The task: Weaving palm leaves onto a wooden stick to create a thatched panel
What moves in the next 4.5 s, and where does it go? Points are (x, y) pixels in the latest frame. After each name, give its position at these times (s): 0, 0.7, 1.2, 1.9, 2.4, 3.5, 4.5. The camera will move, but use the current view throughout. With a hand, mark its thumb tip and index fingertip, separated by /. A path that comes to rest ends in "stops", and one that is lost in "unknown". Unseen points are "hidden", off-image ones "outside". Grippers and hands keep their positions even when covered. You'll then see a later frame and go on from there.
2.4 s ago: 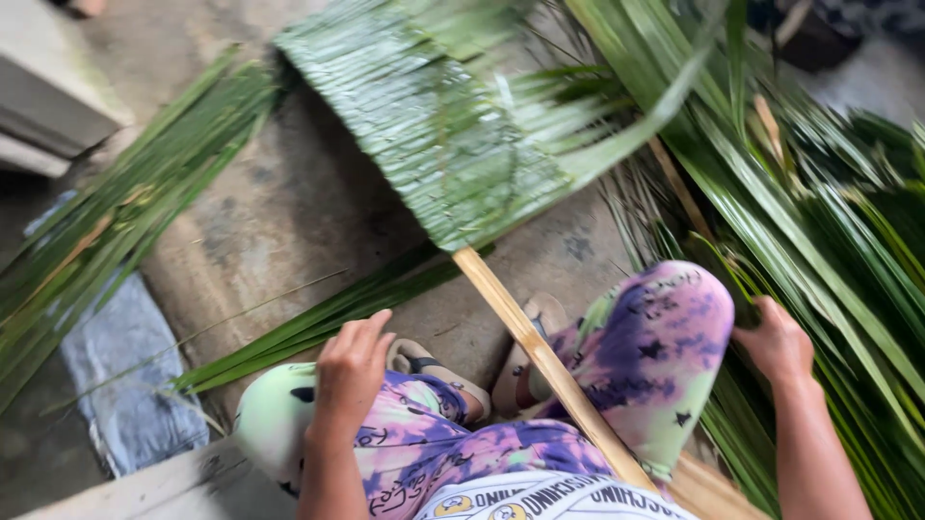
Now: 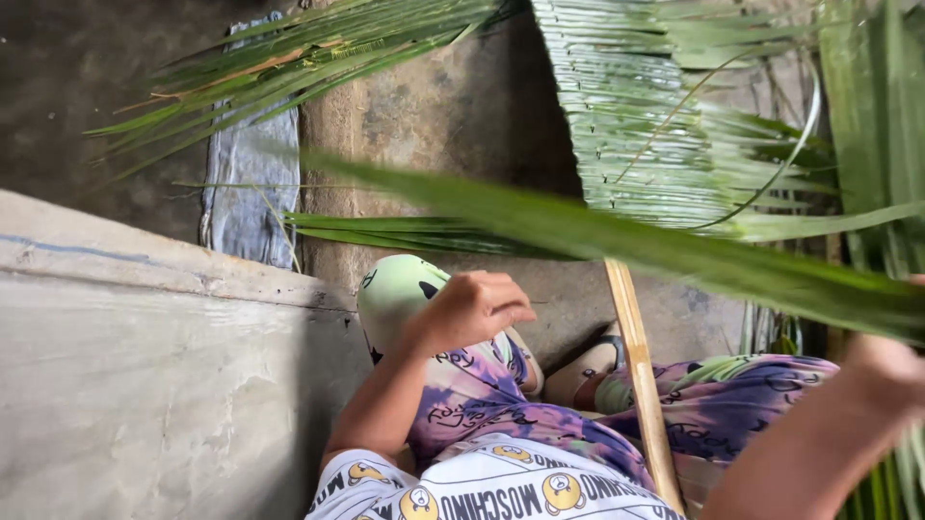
long broad green palm leaf: hidden (643, 286) (610, 276) (604, 280) (616, 280) (669, 271) (655, 272)
narrow green palm leaf: (441, 228) (444, 227) (456, 215) (423, 183) (588, 260) (586, 268) (567, 272)
left hand: (531, 312)/(521, 310) (522, 240)/(519, 237) (523, 220)/(521, 223) (484, 193)/(490, 180) (639, 254)/(659, 238) (671, 256)/(683, 236) (654, 261)/(662, 240)

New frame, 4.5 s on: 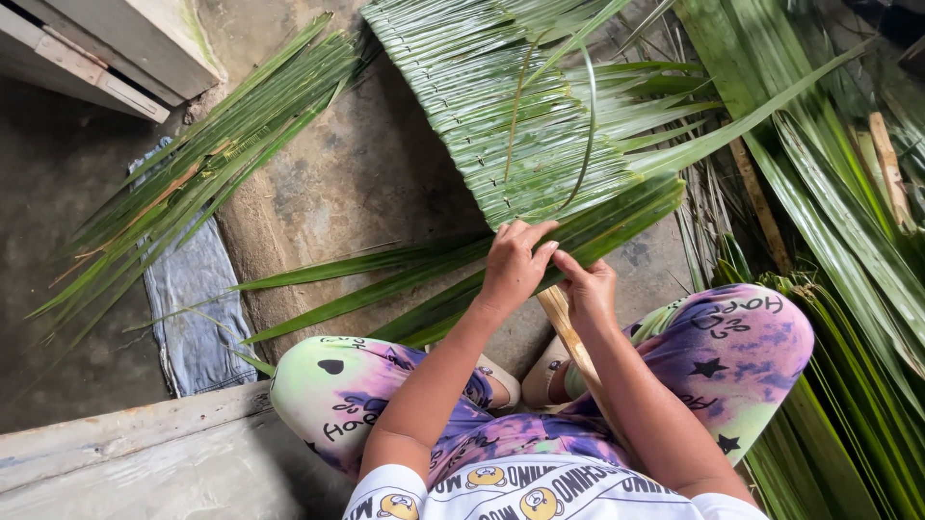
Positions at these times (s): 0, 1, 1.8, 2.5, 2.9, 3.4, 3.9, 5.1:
long broad green palm leaf: (564, 253) (518, 268) (520, 267) (516, 267) (516, 266) (516, 266) (515, 265) (541, 257)
narrow green palm leaf: (484, 280) (498, 268) (511, 257) (510, 256) (509, 255) (508, 254) (508, 254) (534, 247)
left hand: (554, 245)/(554, 223) (502, 254)/(500, 248) (500, 255)/(500, 246) (499, 255)/(498, 246) (499, 255)/(499, 244) (500, 254)/(499, 245) (498, 254)/(482, 236) (514, 243)/(505, 248)
right hand: (561, 252)/(570, 249) (593, 222)/(609, 229) (547, 238)/(562, 249) (543, 236)/(555, 246) stops

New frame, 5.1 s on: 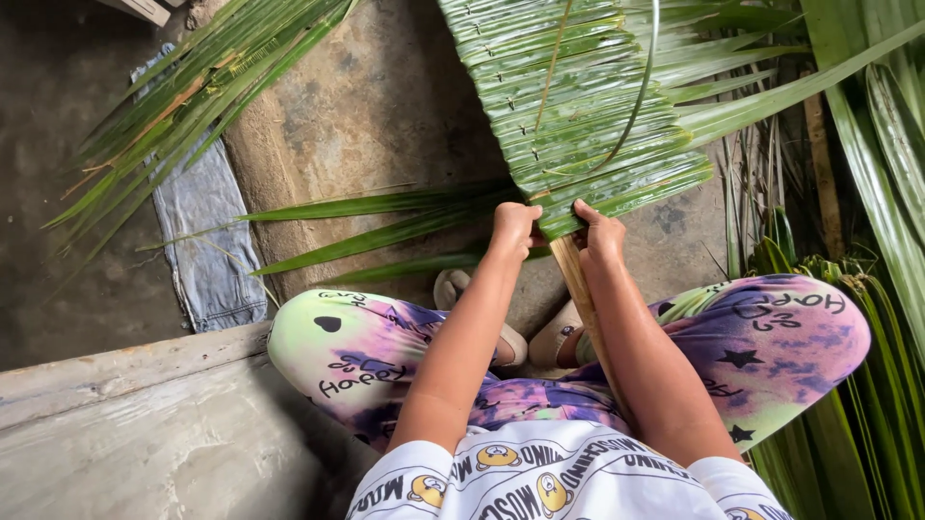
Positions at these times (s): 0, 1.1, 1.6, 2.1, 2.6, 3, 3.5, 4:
long broad green palm leaf: (567, 221) (685, 147) (689, 163) (687, 188) (679, 199) (678, 177) (677, 164) (679, 160)
narrow green palm leaf: (561, 209) (613, 178) (615, 179) (616, 190) (606, 191) (606, 182) (603, 175) (606, 174)
left hand: (539, 204)/(528, 209) (548, 199)/(537, 204) (550, 197)/(540, 203) (544, 196)/(549, 214) (528, 183)/(540, 210) (527, 183)/(536, 209) (527, 177)/(535, 205) (539, 174)/(529, 185)
right hand: (578, 193)/(590, 208) (636, 157)/(648, 164) (643, 144)/(635, 169) (666, 164)/(668, 183) (663, 171)/(662, 192) (657, 156)/(655, 176) (656, 143)/(653, 166) (654, 135)/(647, 162)

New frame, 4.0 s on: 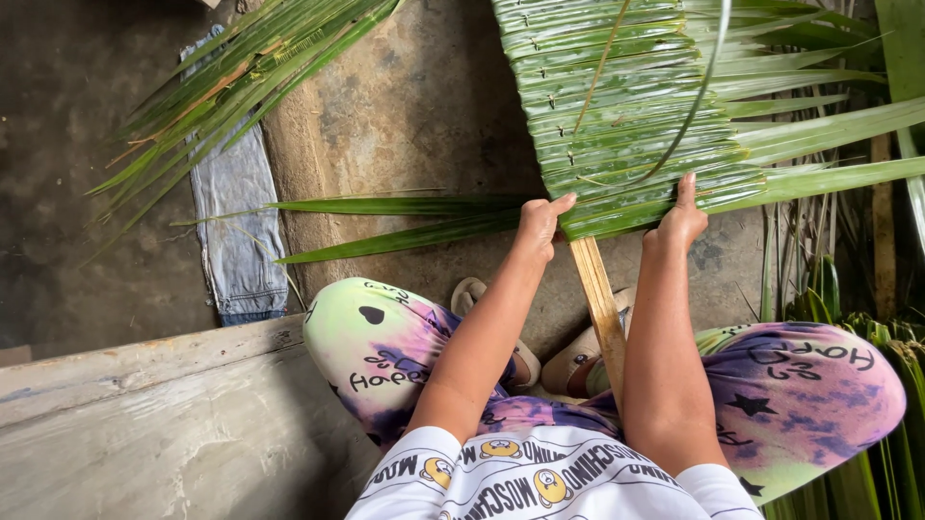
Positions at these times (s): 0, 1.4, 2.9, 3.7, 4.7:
long broad green palm leaf: (718, 192) (700, 200) (697, 202) (702, 197) (701, 194)
thin stitching strip: (600, 65) (600, 65) (527, 68) (578, 183) (593, 208)
left hand: (571, 193)/(559, 202) (586, 202)/(571, 196) (566, 103)/(566, 111) (588, 183)/(576, 186) (590, 189)/(578, 191)
right hand: (695, 165)/(684, 190) (600, 183)/(602, 193) (587, 197)/(597, 205) (592, 189)/(602, 206) (595, 192)/(601, 199)

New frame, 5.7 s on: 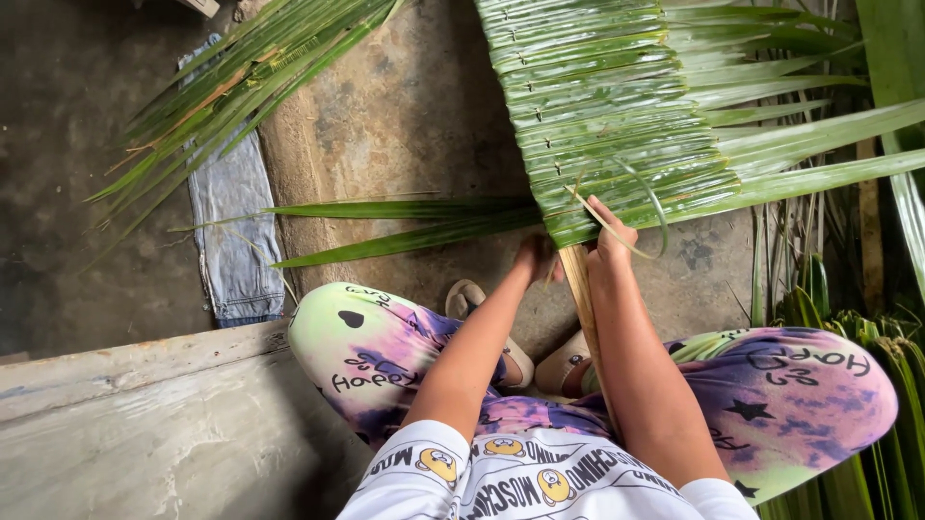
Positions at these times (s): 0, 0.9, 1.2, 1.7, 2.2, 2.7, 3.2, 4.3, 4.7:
thin stitching strip: (601, 221) (602, 211) (605, 215) (604, 213) (605, 212) (604, 213) (604, 217) (576, 138) (577, 137)
left hand: (559, 253)/(563, 246) (536, 233)/(545, 238) (561, 246)/(567, 249) (566, 234)/(573, 231) (556, 225)/(561, 217) (539, 216)/(540, 206) (598, 193)/(594, 194) (565, 143)/(565, 142) (568, 162)/(560, 163)

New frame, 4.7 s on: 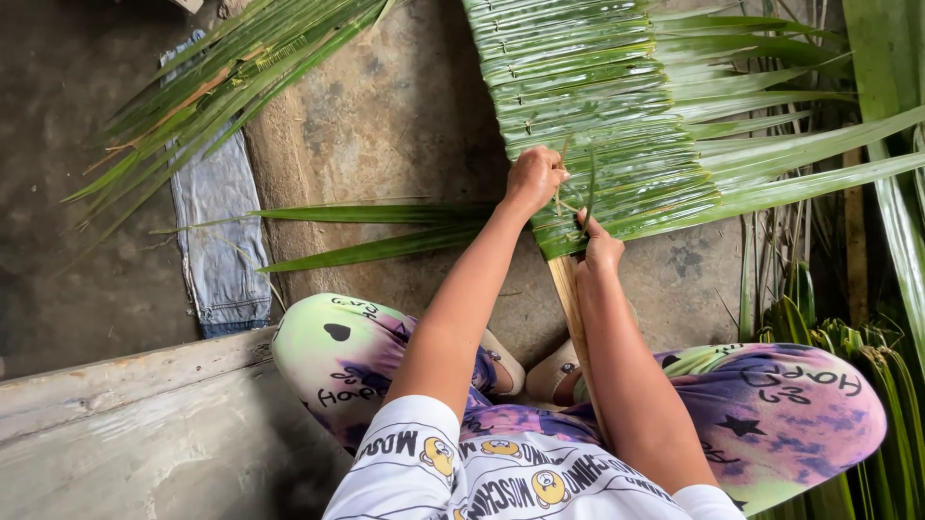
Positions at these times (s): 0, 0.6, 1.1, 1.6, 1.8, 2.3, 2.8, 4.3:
thin stitching strip: (575, 152) (565, 148) (554, 170) (578, 262) (578, 273) (580, 276) (580, 122) (580, 122)
left hand: (566, 177)/(559, 178) (586, 237)/(587, 232) (618, 250)/(617, 230) (660, 297)/(628, 324) (663, 312)/(626, 339) (666, 334)/(632, 354) (555, 189)/(515, 187) (471, 224)/(469, 228)
right hand: (580, 205)/(588, 219) (581, 206)/(585, 219) (577, 195)/(580, 209) (581, 194)/(586, 210) (584, 197)/(590, 213) (582, 200)/(595, 218) (584, 203)/(585, 213) (841, 286)/(867, 269)

